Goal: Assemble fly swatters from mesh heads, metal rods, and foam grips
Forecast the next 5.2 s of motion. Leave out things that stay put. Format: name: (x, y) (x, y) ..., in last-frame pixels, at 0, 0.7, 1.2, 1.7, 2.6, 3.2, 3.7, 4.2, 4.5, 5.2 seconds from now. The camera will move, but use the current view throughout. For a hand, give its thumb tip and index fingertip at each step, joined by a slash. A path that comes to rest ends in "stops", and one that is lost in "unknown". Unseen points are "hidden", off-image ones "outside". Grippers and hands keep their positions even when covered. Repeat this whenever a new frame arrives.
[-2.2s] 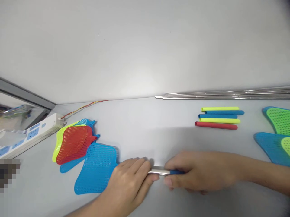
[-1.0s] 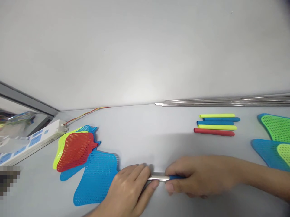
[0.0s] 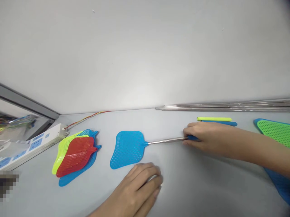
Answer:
right hand: (186, 141)/(193, 144) (182, 131)/(186, 135) (182, 130)/(185, 132) (181, 129)/(184, 130) (178, 128)/(185, 130) (178, 127)/(184, 130) (178, 128)/(184, 130) (177, 127)/(182, 130) (176, 127)/(181, 129) (176, 132)/(183, 137)

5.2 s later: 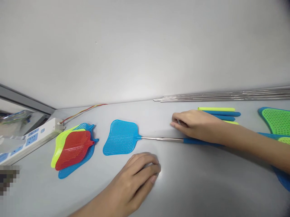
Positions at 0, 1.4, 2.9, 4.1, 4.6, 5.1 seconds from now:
right hand: (174, 124)/(182, 128) (172, 151)/(183, 158) (172, 152)/(181, 157) (172, 150)/(182, 155) (171, 150)/(179, 154) (170, 149)/(180, 153)

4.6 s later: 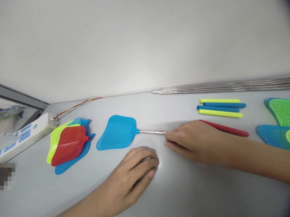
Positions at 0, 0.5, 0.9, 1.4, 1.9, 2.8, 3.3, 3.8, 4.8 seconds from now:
blue fly swatter with metal shaft and blue grip: (158, 132) (158, 132) (158, 132) (158, 132) (158, 132) (159, 132) (159, 125) (161, 123) (162, 123)
left hand: (150, 172)/(162, 168) (150, 172)/(162, 167) (149, 172)/(162, 168) (150, 172)/(161, 167) (149, 172)/(162, 168) (149, 172)/(161, 167) (149, 172)/(161, 168) (150, 171)/(161, 169) (127, 156)/(136, 156)
right hand: (170, 144)/(178, 148) (169, 143)/(179, 147) (169, 144)/(179, 148) (168, 143)/(178, 147) (167, 145)/(175, 148) (166, 144)/(175, 149) (168, 139)/(168, 140) (170, 130)/(172, 133) (179, 127)/(181, 133)

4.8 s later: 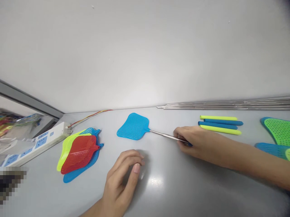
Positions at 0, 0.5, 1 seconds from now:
blue fly swatter with metal shaft and blue grip: (167, 136) (155, 154) (167, 134)
left hand: (135, 166)/(144, 166) (143, 170)/(152, 156) (148, 172)/(155, 153)
right hand: (183, 141)/(184, 146) (173, 159)/(163, 159) (176, 136)/(171, 140)

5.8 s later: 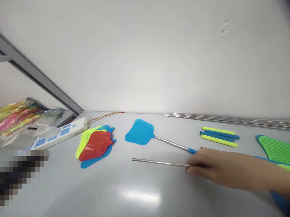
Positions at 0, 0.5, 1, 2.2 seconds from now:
bare metal rod: (174, 164) (175, 158) (174, 160) (176, 185)
right hand: (192, 169)/(190, 174) (193, 163)/(193, 170) (195, 167)/(194, 174) (187, 188)/(190, 203)

